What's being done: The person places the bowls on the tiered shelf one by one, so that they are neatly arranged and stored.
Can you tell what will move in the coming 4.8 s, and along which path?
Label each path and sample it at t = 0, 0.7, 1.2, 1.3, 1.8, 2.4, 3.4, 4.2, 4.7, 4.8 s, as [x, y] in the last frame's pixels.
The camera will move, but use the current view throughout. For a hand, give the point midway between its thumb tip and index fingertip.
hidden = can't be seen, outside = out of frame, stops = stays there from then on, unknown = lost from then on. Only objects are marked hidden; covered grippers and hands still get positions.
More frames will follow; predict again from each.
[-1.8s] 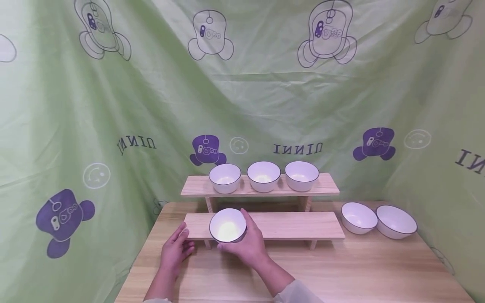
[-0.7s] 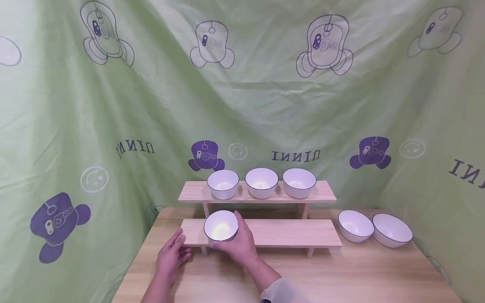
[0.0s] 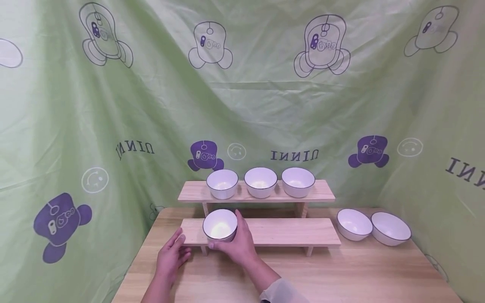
right hand: [223, 227] [233, 230] [246, 232] [250, 232] [271, 233] [295, 234] [319, 232] [334, 230] [346, 227] [350, 228]

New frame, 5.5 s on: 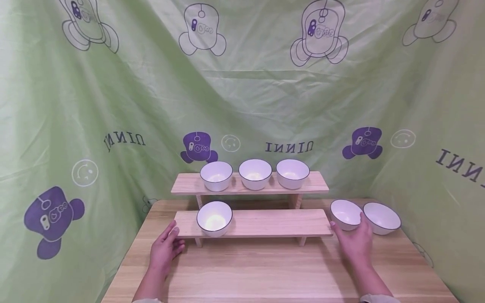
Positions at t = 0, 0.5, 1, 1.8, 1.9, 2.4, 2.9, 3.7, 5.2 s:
white bowl with dark rim: [347, 215] [347, 215] [347, 213] [343, 212] [343, 212] [342, 211] [342, 211] [348, 209] [335, 210]
right hand: [351, 219] [352, 219] [353, 217] [348, 214] [347, 214] [345, 212] [345, 212] [352, 211] [339, 212]

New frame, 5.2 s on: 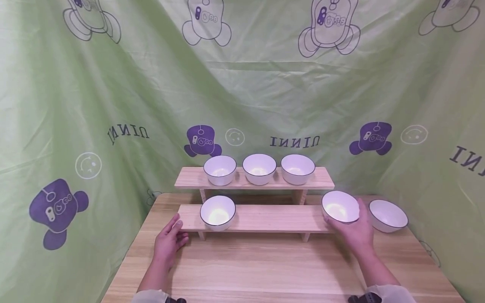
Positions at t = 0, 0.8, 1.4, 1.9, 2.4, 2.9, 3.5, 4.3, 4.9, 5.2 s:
white bowl with dark rim: [341, 208] [322, 210] [311, 211] [301, 212] [287, 212] [274, 212] [262, 212] stops
right hand: [344, 210] [326, 212] [315, 212] [304, 213] [290, 214] [277, 214] [265, 213] [264, 213] [270, 215] [277, 216]

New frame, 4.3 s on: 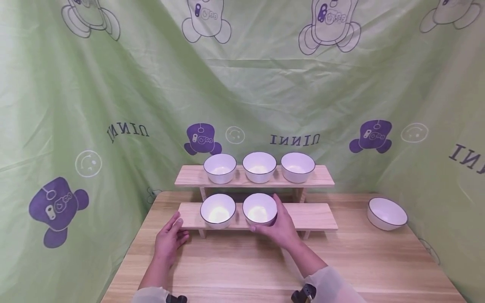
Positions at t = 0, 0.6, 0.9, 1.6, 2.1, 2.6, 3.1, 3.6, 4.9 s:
right hand: [264, 211] [270, 213] [277, 214] [292, 219] [303, 220] [318, 219] [334, 220] [349, 219] [381, 222]

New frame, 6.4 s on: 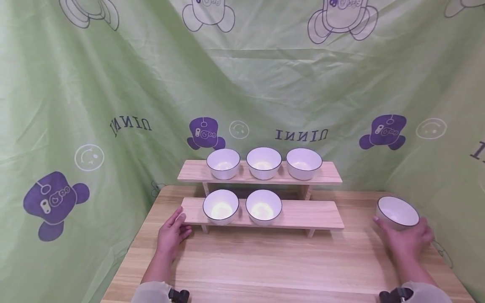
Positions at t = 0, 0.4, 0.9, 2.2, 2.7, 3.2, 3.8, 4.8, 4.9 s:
white bowl with dark rim: [398, 214] [398, 213] [398, 213] [396, 213] [396, 212] [394, 213] [385, 210] [369, 209] [367, 209]

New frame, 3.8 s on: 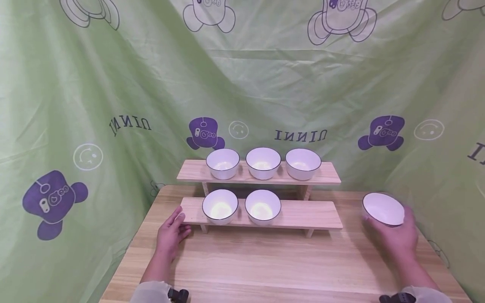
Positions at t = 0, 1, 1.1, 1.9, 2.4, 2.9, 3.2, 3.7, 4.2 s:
white bowl with dark rim: [383, 210] [368, 210] [366, 209] [348, 212] [335, 212] [322, 213] [314, 211] [305, 209] hidden
right hand: [389, 213] [375, 213] [373, 213] [354, 215] [340, 215] [327, 216] [320, 215] [311, 211] unknown

